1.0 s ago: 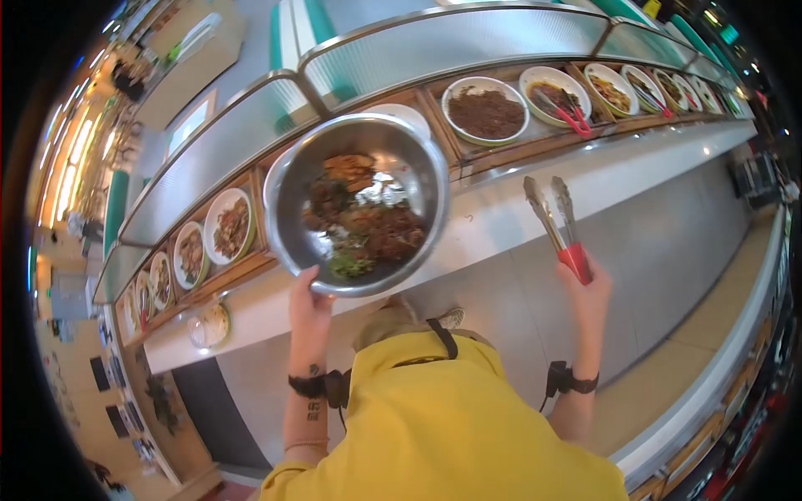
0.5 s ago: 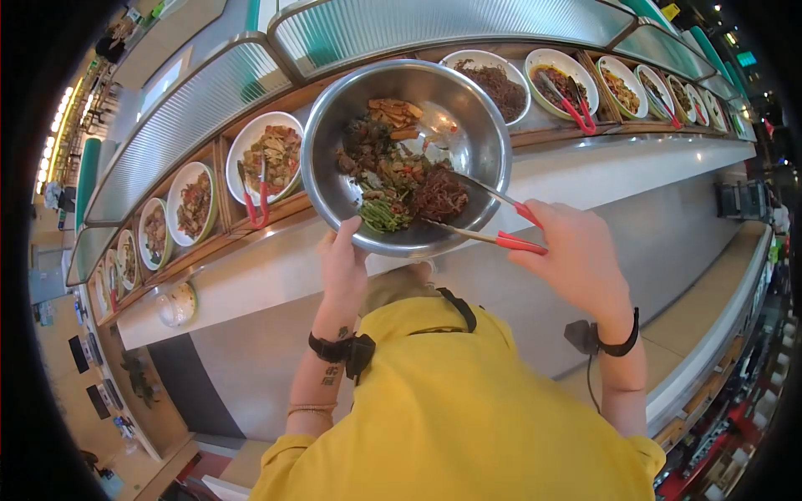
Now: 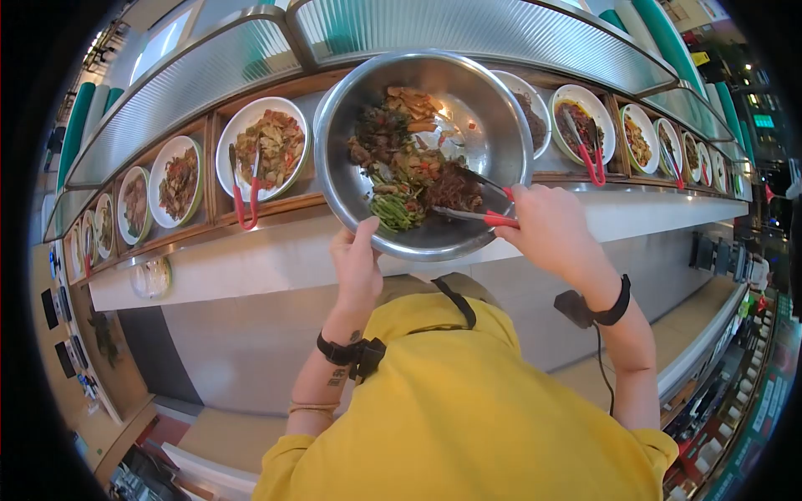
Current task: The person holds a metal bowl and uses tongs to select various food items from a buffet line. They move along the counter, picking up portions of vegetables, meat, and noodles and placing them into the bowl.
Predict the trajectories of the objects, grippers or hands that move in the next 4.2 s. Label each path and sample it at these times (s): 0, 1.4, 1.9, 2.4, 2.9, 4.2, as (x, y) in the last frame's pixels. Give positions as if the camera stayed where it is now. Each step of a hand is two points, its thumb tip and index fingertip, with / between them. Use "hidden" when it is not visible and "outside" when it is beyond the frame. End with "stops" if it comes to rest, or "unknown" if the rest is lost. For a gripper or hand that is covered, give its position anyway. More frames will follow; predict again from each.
large stainless steel bowl: (424, 154) (425, 161) (415, 159) (404, 155) (412, 149) (444, 140)
red-handled metal tongs: (482, 204) (549, 143) (582, 88) (552, 128) (571, 130) (513, 161)
clump of brown noodles: (455, 192) (484, 143) (532, 72) (522, 110) hidden hidden
left hand: (372, 218)/(376, 212) (393, 232)/(390, 226) (381, 231)/(377, 224) (383, 231)/(371, 222) (390, 226)/(378, 218) (406, 203)/(402, 196)
right hand: (506, 232)/(520, 206) (587, 158)/(579, 152) (610, 111)/(606, 115) (561, 143)/(567, 135) (581, 149)/(588, 139) (529, 185)/(541, 169)

